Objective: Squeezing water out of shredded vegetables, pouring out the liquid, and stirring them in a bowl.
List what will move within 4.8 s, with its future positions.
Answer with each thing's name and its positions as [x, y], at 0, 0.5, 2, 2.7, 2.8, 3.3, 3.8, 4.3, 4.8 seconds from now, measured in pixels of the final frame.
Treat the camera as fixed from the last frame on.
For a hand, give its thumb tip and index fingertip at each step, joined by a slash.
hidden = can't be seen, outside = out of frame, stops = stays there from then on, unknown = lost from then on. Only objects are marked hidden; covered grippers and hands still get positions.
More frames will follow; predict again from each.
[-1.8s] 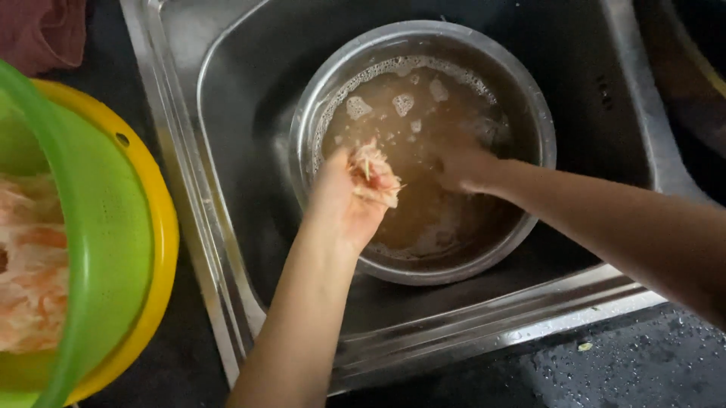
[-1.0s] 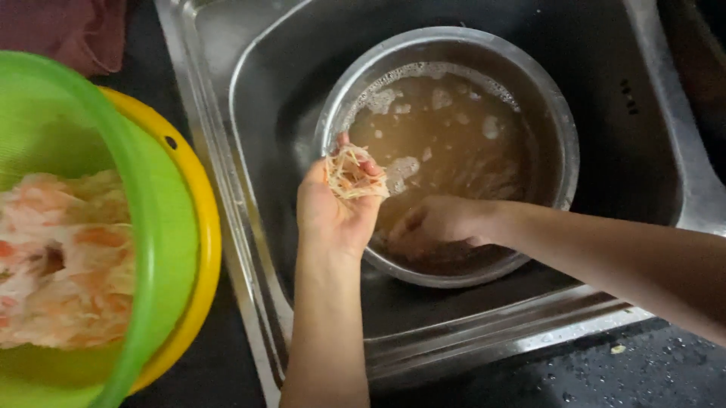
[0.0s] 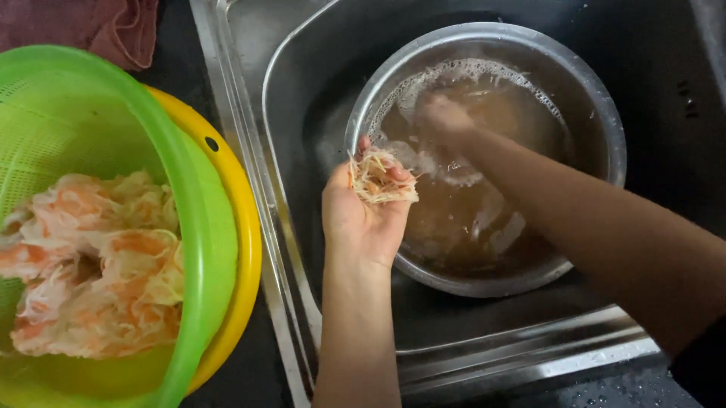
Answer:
small handful of shredded vegetables: [382, 178] [377, 176] [383, 174] [434, 156] [428, 135] [479, 150] [476, 148] [481, 146] [520, 96]
left hand: [357, 157]/[368, 141] [350, 156]/[363, 139] [360, 155]/[373, 140] [398, 135]/[433, 133] [393, 141]/[433, 125] [409, 132]/[488, 125] [448, 140]/[462, 117] [451, 143]/[442, 113] [455, 172]/[443, 203]
right hand: [419, 128]/[424, 131] [389, 190]/[384, 186] [462, 238]/[454, 245] [424, 206]/[392, 171] [412, 212]/[382, 165] [473, 86]/[459, 112] [479, 85]/[429, 134] [471, 91]/[464, 123] [506, 60]/[486, 65]

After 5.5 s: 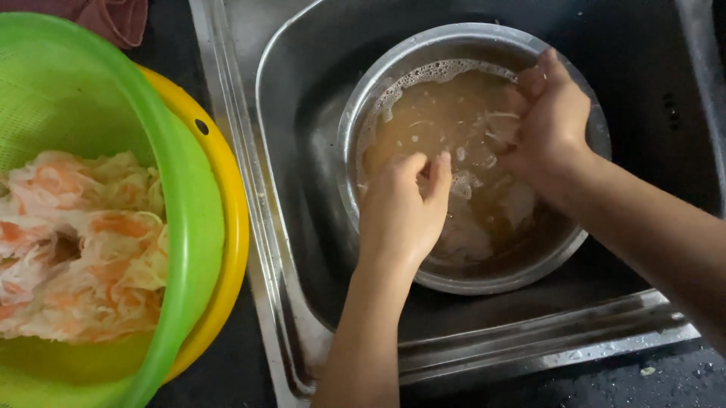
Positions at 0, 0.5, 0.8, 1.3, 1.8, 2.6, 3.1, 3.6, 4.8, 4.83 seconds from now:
small handful of shredded vegetables: [507, 122] [423, 186] [402, 173] [408, 169] [385, 192] [464, 127] [479, 83] outside outside outside
left hand: [444, 158]/[432, 194] [412, 133]/[453, 123] [391, 133]/[426, 118] [374, 131]/[407, 146] [347, 146]/[368, 183] [438, 48]/[462, 103] outside/[481, 51] outside outside outside
right hand: [546, 55]/[535, 94] [416, 186]/[401, 158] [393, 174]/[369, 161] [403, 164]/[413, 97] [513, 216]/[511, 182] [534, 190]/[537, 192] [540, 191]/[540, 196] [553, 185]/[550, 195] [505, 205]/[500, 190] [508, 206]/[504, 191]

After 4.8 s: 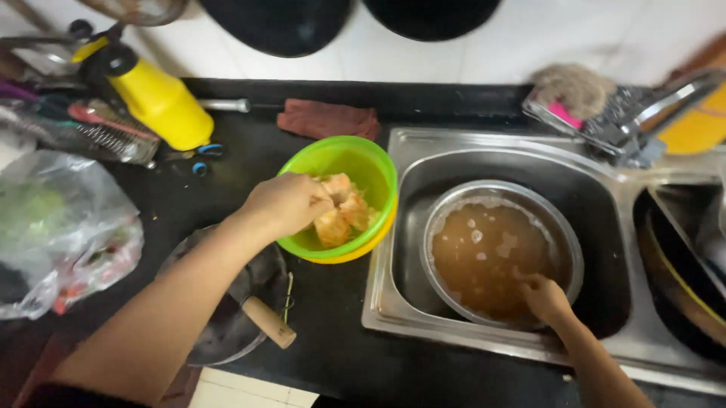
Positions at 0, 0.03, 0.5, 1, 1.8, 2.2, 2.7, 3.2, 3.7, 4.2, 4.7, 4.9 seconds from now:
stainless steel bowl: [503, 254] [503, 254] [503, 254] [503, 254] [499, 255] [494, 238] [492, 241] [490, 234] [508, 186] [527, 227] [532, 298] [522, 314]
small handful of shredded vegetables: [318, 201] [316, 200] [351, 209] [366, 223] [366, 223] [366, 223] [366, 223] [366, 223] [366, 223] hidden hidden hidden
pile of shredded vegetable clumps: [343, 211] [343, 211] [343, 211] [343, 211] [343, 211] [343, 211] [343, 211] [343, 211] [343, 211] [334, 205] [329, 206] [323, 199]
left hand: [328, 202]/[325, 205] [325, 200]/[321, 202] [343, 208]/[341, 207] [461, 259]/[461, 253] [469, 267]/[473, 269] [411, 291]/[419, 281] [363, 307]/[369, 299] [331, 297]/[346, 286] [266, 225]/[273, 215] [280, 205]/[279, 196] [283, 207]/[278, 202] [277, 201]/[277, 190]
right hand: [518, 284]/[519, 279] [519, 283]/[520, 279] [512, 282]/[511, 282] [532, 281]/[528, 268] [565, 319]/[555, 288] [552, 278]/[541, 282] [547, 249]/[546, 255] [563, 233]/[561, 189] [591, 251]/[544, 199] [624, 322]/[635, 245] [605, 395]/[615, 386] outside

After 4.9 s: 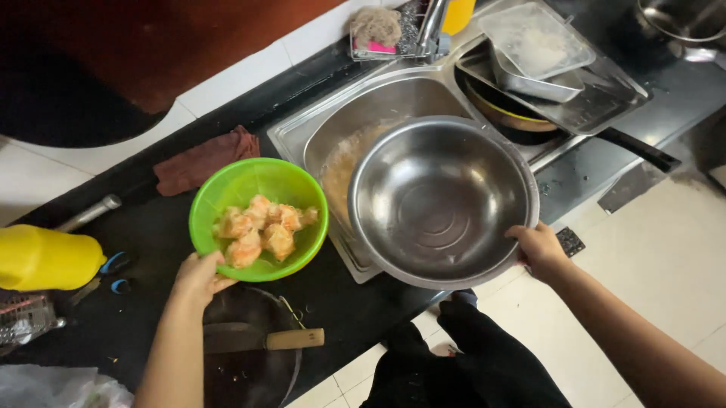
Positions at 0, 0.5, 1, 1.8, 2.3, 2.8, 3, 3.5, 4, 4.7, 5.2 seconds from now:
stainless steel bowl: [442, 202] [443, 205] [441, 208] [441, 209] [445, 209] [444, 182] [425, 147] [408, 145] [400, 156] [407, 154] [407, 154]
green plastic colander: [259, 219] [306, 176] [438, 203] [266, 177] [267, 215] stops
pile of shredded vegetable clumps: [261, 230] [306, 187] [358, 205] [419, 227] [420, 229] [418, 208] [410, 181] [403, 173] [388, 176] [400, 177] [400, 177]
left hand: [226, 260]/[217, 252] [264, 222]/[244, 205] [386, 219]/[386, 232] [283, 235]/[275, 234] [298, 269]/[305, 271] [385, 300]/[382, 293] [376, 290]/[376, 280] [363, 274]/[353, 274] [366, 269]/[353, 270] stops
right hand: [509, 231]/[512, 225] [502, 233]/[506, 230] [504, 239]/[507, 234] [505, 244]/[510, 241] [505, 246]/[511, 248] [500, 223]/[501, 225] [480, 181]/[479, 183] [452, 158]/[454, 161] [454, 150]/[454, 142] [451, 46]/[450, 43] [449, 52]/[456, 36]

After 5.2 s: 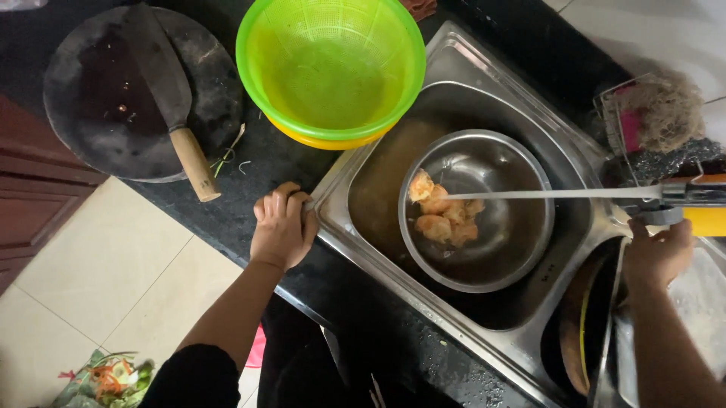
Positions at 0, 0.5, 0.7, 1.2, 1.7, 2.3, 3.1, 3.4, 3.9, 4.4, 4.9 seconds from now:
pile of shredded vegetable clumps: [444, 212] [444, 212] [444, 212] [444, 212] [449, 219] [450, 219] [442, 213] [443, 209] [440, 209] [436, 208] [428, 205]
right hand: [630, 220]/[659, 223] [474, 203]/[457, 182] [451, 188]/[443, 179] [419, 201]/[427, 188] [460, 207]/[451, 183] [462, 196]/[473, 197] [459, 175]/[453, 190] [447, 196]/[462, 188] [467, 181]/[469, 188] [441, 193]/[442, 195] [442, 180]/[450, 192]

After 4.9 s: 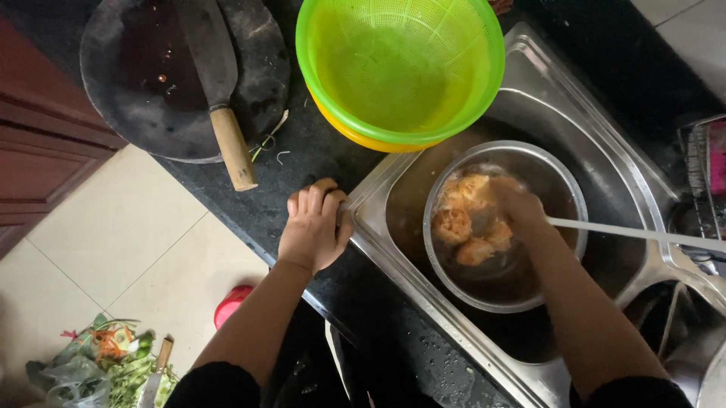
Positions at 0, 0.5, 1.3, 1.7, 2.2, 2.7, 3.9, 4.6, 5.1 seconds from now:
right hand: [490, 193]/[496, 207] [499, 194]/[515, 185] [485, 202]/[491, 207] [481, 207]/[497, 197] [493, 202]/[501, 187] [462, 217]/[473, 220] [506, 197]/[520, 200] [484, 211]/[485, 213] [495, 195]/[520, 194]

